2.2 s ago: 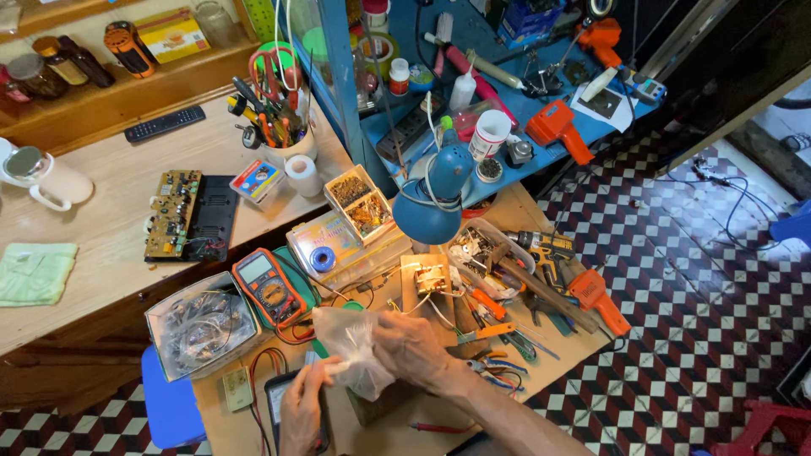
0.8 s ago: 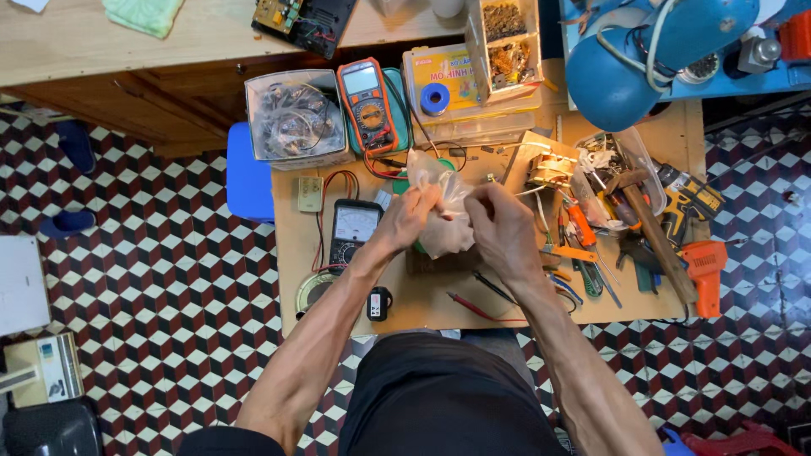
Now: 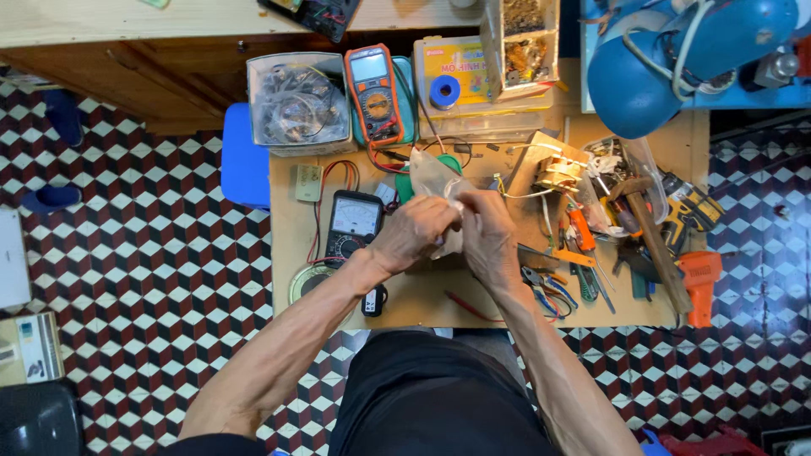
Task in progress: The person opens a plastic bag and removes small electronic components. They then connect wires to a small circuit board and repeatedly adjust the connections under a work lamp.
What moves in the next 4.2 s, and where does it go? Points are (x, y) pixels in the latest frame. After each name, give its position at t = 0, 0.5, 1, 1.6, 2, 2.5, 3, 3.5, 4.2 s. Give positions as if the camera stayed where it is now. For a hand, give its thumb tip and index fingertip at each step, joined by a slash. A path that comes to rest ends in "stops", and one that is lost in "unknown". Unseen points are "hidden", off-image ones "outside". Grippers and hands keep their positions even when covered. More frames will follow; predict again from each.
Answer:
clear plastic bag of components: (440, 196) (451, 207) (446, 211) (445, 206) (406, 204) (252, 232) (326, 237) stops
small transformer-like component with wires: (560, 174) (560, 174) (560, 174) (560, 174) (560, 174) (560, 174) (560, 174) (560, 174) (579, 166)
left hand: (441, 227)/(453, 217) (450, 212)/(451, 200) (441, 231)/(434, 232) (449, 218)/(445, 202) (393, 204)/(376, 199) (248, 229)/(244, 234) (327, 235)/(312, 235) (538, 209)/(506, 184) (622, 168)/(573, 150)
right hand: (465, 211)/(464, 201) (459, 211)/(450, 206) (466, 214)/(466, 209) (483, 251)/(484, 225) (503, 283)/(501, 270) (470, 293)/(468, 283) (483, 303)/(481, 291) (560, 280)/(553, 271) (646, 206)/(623, 205)

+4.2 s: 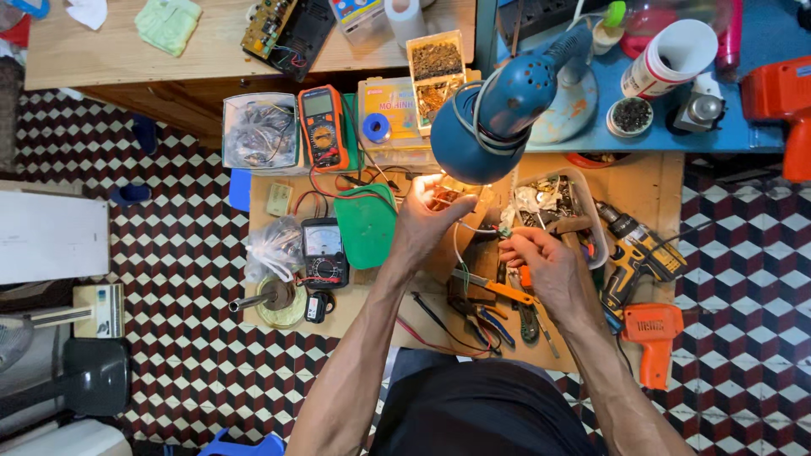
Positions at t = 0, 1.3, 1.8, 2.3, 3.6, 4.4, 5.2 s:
small transformer-like component with wires: (454, 198) (461, 212) (461, 211) (443, 207) (437, 209) (444, 215) (453, 223)
left hand: (469, 202)/(446, 182) (458, 241)/(448, 220) (461, 228)/(452, 212) (451, 219)/(434, 192) (441, 211)/(444, 200) (424, 212)/(443, 207) (427, 202)/(444, 205)
right hand: (517, 238)/(506, 236) (472, 216)/(468, 200) (470, 224)/(467, 201) (481, 213)/(482, 204) (455, 204)/(461, 200) (465, 206)/(467, 213) (492, 225)/(483, 208)

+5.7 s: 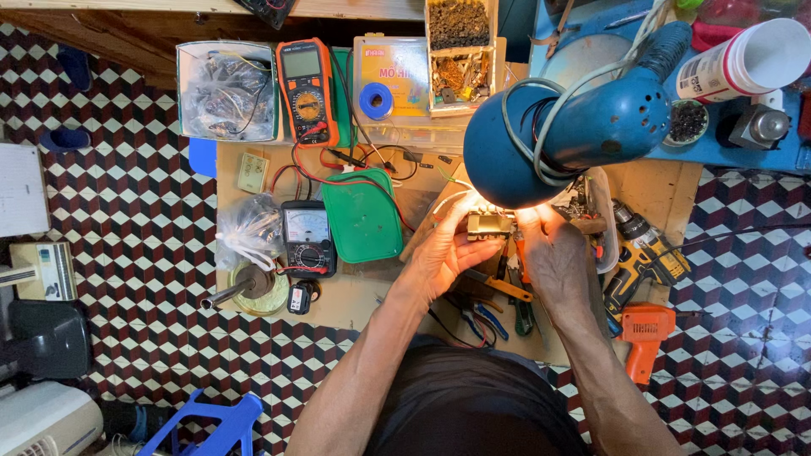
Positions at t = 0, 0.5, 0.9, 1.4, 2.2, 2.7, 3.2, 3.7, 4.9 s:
small transformer-like component with wires: (489, 223) (492, 222) (490, 222) (485, 222) (484, 217) (475, 213) (474, 211) (473, 211) (458, 201)
left hand: (462, 201)/(483, 207) (461, 199)/(482, 202) (459, 214)/(482, 210) (468, 218)/(482, 206) (477, 219)/(483, 204) (475, 222)/(476, 200) (479, 226)/(473, 195) (480, 232)/(465, 193) (474, 219)/(446, 187)
right hand: (530, 218)/(521, 211) (531, 210)/(528, 226) (531, 213)/(528, 229) (524, 213)/(530, 250) (515, 216)/(512, 209) (500, 223)/(504, 208) (494, 230)/(501, 209) (495, 232)/(499, 209) (494, 210)/(488, 202)

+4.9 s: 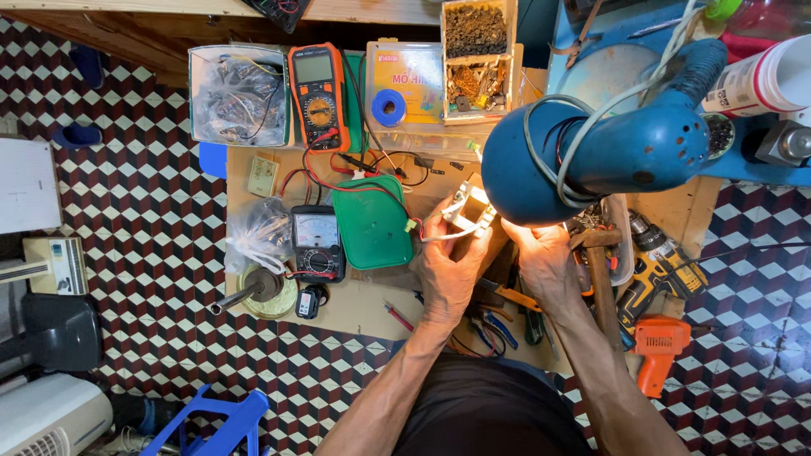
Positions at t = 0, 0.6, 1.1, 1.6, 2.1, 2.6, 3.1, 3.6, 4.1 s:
small transformer-like component with wires: (470, 210) (471, 213) (474, 214) (483, 221) (492, 223) (486, 216) (485, 217) stops
left hand: (486, 230)/(458, 197) (484, 235)/(451, 198) (486, 233)/(466, 200) (480, 227)/(486, 213) (475, 223)/(486, 219) (469, 218)/(477, 207) (473, 224)/(481, 208) (490, 227)/(490, 207) (488, 238)/(473, 206)
right hand: (506, 220)/(500, 211) (500, 224)/(494, 216) (495, 222)/(492, 212) (507, 219)/(505, 214) (527, 223)/(523, 248) (523, 224)/(525, 199) (507, 221)/(511, 196) (519, 222)/(507, 200) (504, 226)/(494, 197)

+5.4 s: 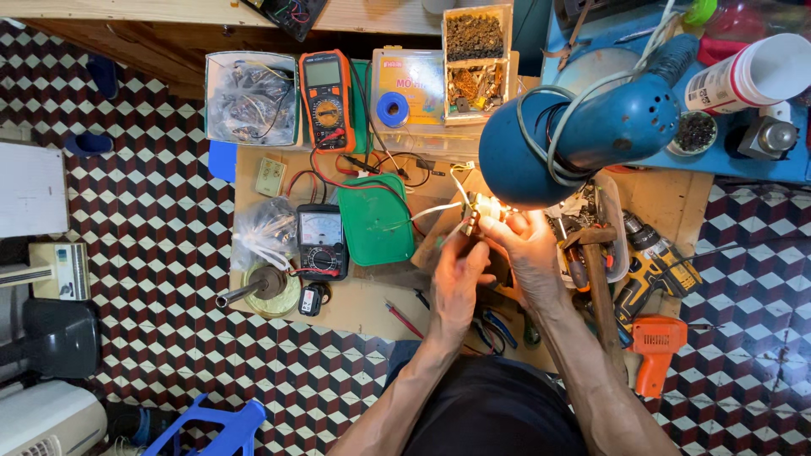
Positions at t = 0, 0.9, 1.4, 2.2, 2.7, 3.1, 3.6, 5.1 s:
small transformer-like component with wires: (485, 214) (494, 222) (497, 210) (503, 202) (496, 200) (490, 196) (485, 196) (496, 204)
left hand: (481, 247)/(478, 228) (474, 230)/(488, 224) (494, 205)/(502, 199) (478, 191)/(495, 183) (474, 183)/(496, 183) (471, 179)/(498, 181) (469, 175)/(495, 178) (499, 225)/(478, 190)
right hand: (487, 224)/(499, 192) (506, 237)/(521, 209) (510, 221)/(526, 200) (494, 218)/(529, 196) (498, 223)/(527, 200) (505, 220)/(528, 198) (509, 220)/(529, 193) (528, 212)/(517, 197)

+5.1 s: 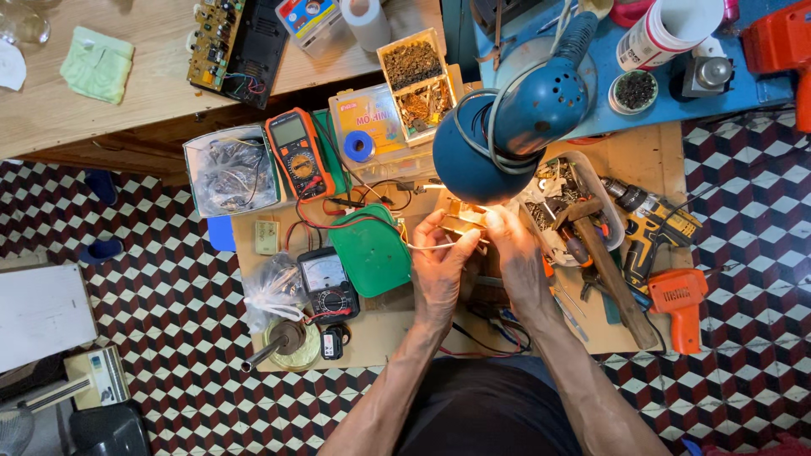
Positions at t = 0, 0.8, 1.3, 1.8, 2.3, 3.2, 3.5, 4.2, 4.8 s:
small transformer-like component with wires: (464, 218) (451, 220) (451, 203) (400, 218) (417, 224) (447, 207) (448, 206) (449, 221) (458, 217)
thin metal file: (573, 319) (573, 319) (573, 319) (573, 319) (573, 319) (573, 319) (573, 319) (483, 281) (561, 310)
left hand: (471, 237)/(446, 210) (405, 243)/(420, 231) (447, 206)/(450, 196) (377, 218)/(400, 221) (408, 226)/(418, 225) (457, 208)/(452, 206) (457, 210)/(451, 206) (458, 216)/(454, 209) (465, 227)/(463, 219)
right hand: (493, 218)/(482, 207) (454, 252)/(459, 199) (475, 217)/(468, 190) (426, 266)/(410, 244) (439, 258)/(429, 237) (473, 214)/(472, 197) (471, 213)/(471, 195) (521, 259)/(512, 253) (585, 329)/(588, 320)

